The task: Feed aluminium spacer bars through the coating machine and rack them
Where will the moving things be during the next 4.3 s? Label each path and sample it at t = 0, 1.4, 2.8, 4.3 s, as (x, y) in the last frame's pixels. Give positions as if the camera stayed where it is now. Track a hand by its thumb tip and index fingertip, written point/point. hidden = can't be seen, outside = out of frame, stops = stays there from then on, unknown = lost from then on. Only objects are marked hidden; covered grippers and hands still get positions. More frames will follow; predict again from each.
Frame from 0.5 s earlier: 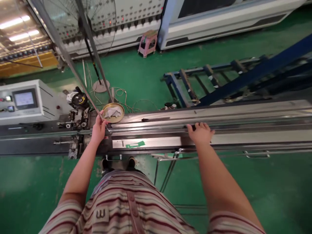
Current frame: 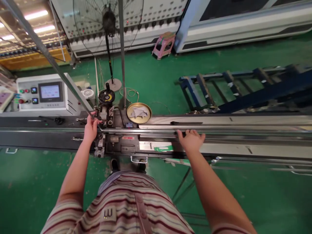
rectangular aluminium spacer frame: (171, 131) (178, 127) (81, 121) (252, 135)
left hand: (97, 121)/(95, 113) (66, 146)/(55, 142) (52, 151)/(45, 149) (158, 125)/(152, 113)
right hand: (179, 131)/(186, 134) (185, 118)/(182, 122) (75, 129)/(72, 131) (265, 130)/(303, 135)

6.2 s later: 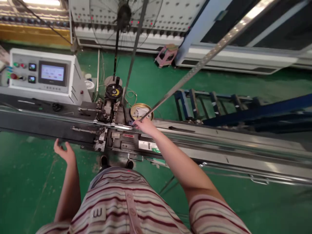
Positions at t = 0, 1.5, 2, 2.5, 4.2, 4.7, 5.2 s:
rectangular aluminium spacer frame: (146, 116) (222, 120) (298, 148) (234, 141) (210, 132) (163, 123) (113, 114)
left hand: (69, 142)/(59, 139) (148, 118)/(126, 107) (191, 124)/(186, 111) (169, 123)/(168, 112) unknown

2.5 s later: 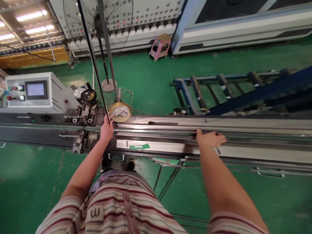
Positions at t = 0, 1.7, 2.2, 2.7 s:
rectangular aluminium spacer frame: (180, 131) (154, 125) (112, 122) (75, 120)
right hand: (199, 130)/(213, 132) (155, 118)/(151, 122) (107, 124)/(105, 126) (70, 126)/(69, 129)

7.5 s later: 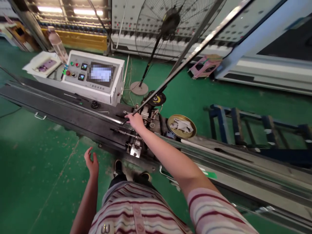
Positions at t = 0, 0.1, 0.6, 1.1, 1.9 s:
rectangular aluminium spacer frame: (139, 109) (140, 111) (189, 224) outside outside
left hand: (94, 154)/(91, 149) (92, 156)/(90, 150) outside/(107, 219) unknown
right hand: (127, 115)/(123, 117) (130, 117)/(125, 118) (191, 218)/(181, 217) outside unknown

